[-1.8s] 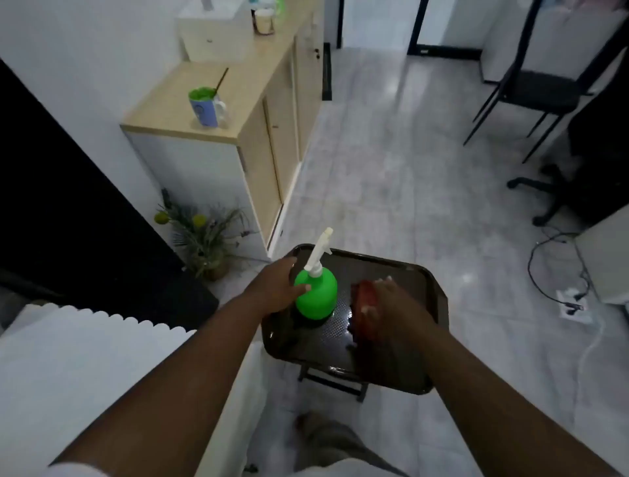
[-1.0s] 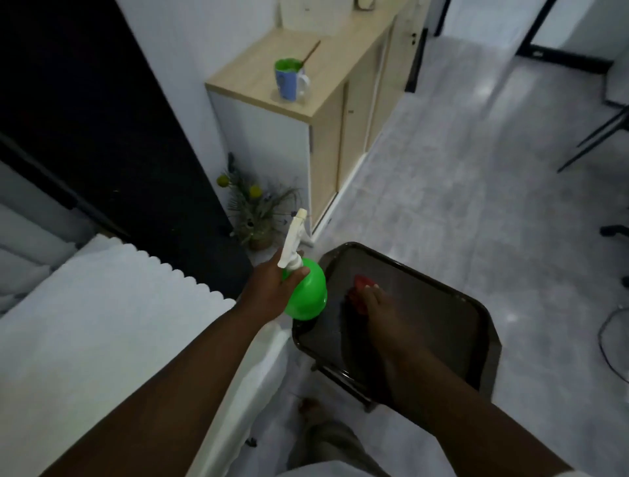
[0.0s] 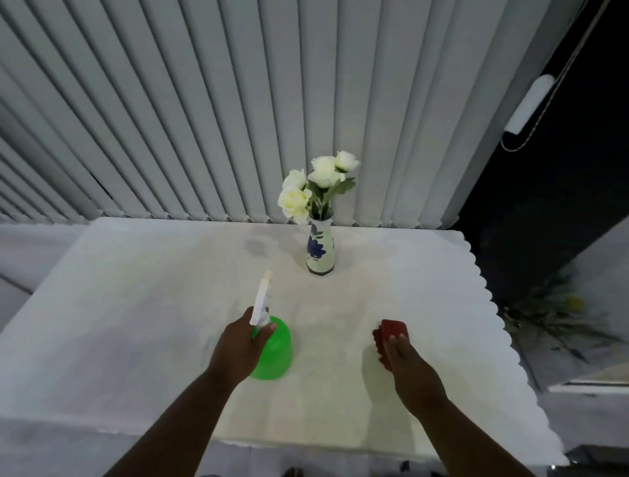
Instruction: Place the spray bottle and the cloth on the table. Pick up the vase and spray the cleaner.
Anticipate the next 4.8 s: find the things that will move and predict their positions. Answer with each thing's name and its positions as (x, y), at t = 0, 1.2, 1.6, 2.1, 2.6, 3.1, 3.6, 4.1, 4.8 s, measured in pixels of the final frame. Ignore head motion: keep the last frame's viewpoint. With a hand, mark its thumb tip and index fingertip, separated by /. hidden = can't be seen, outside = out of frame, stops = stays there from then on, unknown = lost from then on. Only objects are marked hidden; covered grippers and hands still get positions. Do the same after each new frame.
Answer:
green spray bottle: (269, 338) (331, 330) (348, 325) (375, 318) (363, 366) (335, 377) (388, 381) (424, 383) (397, 336)
dark red cloth: (391, 341) (387, 354) stops
blue and white vase with white roses: (320, 242) (320, 242) (319, 247) (312, 235) (292, 238) (305, 249) (308, 251) (310, 246) (317, 241)
left hand: (272, 326)/(266, 308) (308, 263)/(294, 248) (332, 225)/(313, 212) (315, 199)/(297, 182) (288, 199)/(274, 176) (311, 187)/(299, 178) (310, 211)/(305, 192) (301, 203)/(311, 174) (325, 222)/(316, 196)
right hand: (385, 371)/(381, 350) (330, 315)/(329, 290) unknown

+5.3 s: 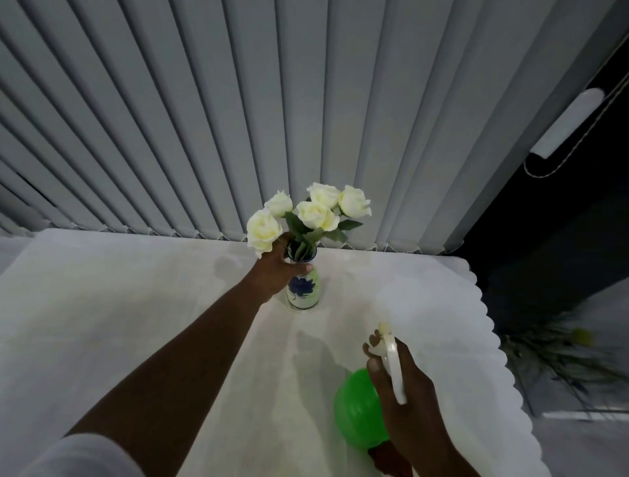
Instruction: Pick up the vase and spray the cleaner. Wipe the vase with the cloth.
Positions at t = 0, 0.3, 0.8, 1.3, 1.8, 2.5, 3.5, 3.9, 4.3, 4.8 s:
green spray bottle: (366, 397) (354, 377) outside hidden hidden hidden hidden hidden hidden hidden
dark red cloth: (389, 459) (389, 459) (389, 459) (389, 459) (389, 459) (371, 419) (373, 291) (344, 390) (402, 405) (438, 462)
blue and white vase with white roses: (303, 279) (302, 281) (301, 278) (301, 278) (301, 278) (301, 278) (323, 279) (316, 294) (331, 325) (347, 341)
left hand: (313, 268)/(301, 239) (313, 271)/(302, 243) (276, 352)/(273, 307) (192, 435)/(163, 380) (160, 429)/(134, 381) (289, 350)/(271, 326) (328, 225)/(322, 204) (329, 223)/(318, 199) (350, 252)/(349, 215) (378, 267)/(372, 226)
right hand: (372, 364)/(371, 335) (369, 359)/(368, 335) (318, 352)/(321, 341) (114, 386)/(156, 344) (83, 397)/(130, 338) (363, 432)/(380, 398) (369, 311)/(385, 265) (330, 404)/(339, 353) (386, 347)/(391, 278) (322, 460)/(410, 358)

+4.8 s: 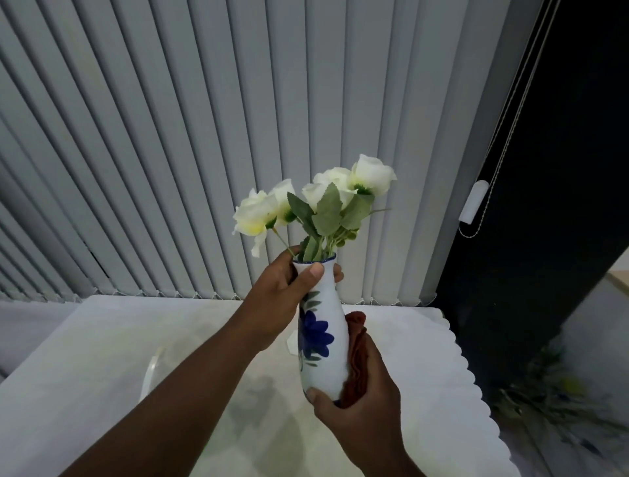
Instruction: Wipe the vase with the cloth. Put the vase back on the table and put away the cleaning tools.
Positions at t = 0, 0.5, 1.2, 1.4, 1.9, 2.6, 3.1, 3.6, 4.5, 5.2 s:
dark red cloth: (355, 356) (329, 335) (348, 360) (318, 346) (352, 363) (341, 332) (340, 357) (344, 320) (377, 461) (380, 461)
blue and white vase with white roses: (320, 328) (313, 337) (319, 332) (305, 330) (316, 337) (308, 331) (320, 332) (316, 332) (303, 331) (298, 321)
left hand: (322, 264)/(325, 252) (343, 267)/(331, 264) (331, 260)/(314, 260) (329, 266)/(320, 269) (322, 273)/(322, 267) (317, 264)/(321, 255) (338, 259)/(322, 267) (321, 264)/(322, 258) (314, 308)/(312, 287) (307, 305)/(304, 286)
right hand: (305, 398)/(352, 326) (300, 356)/(341, 288) (295, 406)/(347, 329) (282, 377)/(334, 304) (288, 420)/(338, 332) (290, 384)/(320, 302) (297, 390)/(352, 315) (316, 350)/(325, 312) (389, 435)/(380, 412) (303, 337)/(311, 314)

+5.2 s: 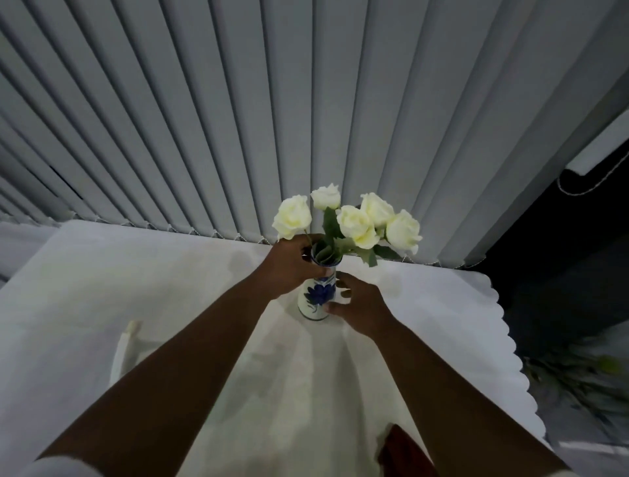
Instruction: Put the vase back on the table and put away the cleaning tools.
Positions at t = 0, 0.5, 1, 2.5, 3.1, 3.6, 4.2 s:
green spray bottle: (124, 359) (124, 359) (124, 359) (156, 398) (363, 456) outside outside
dark red cloth: (403, 454) (403, 454) (403, 454) (399, 456) outside outside outside
left hand: (333, 274)/(329, 245) (327, 268)/(327, 244) (326, 270)/(327, 245) (152, 397)/(146, 369) (355, 434)/(357, 410) outside outside
right hand: (323, 308)/(333, 277) (319, 295)/(326, 271) (315, 293)/(324, 270) outside/(403, 454) outside/(498, 463) outside outside

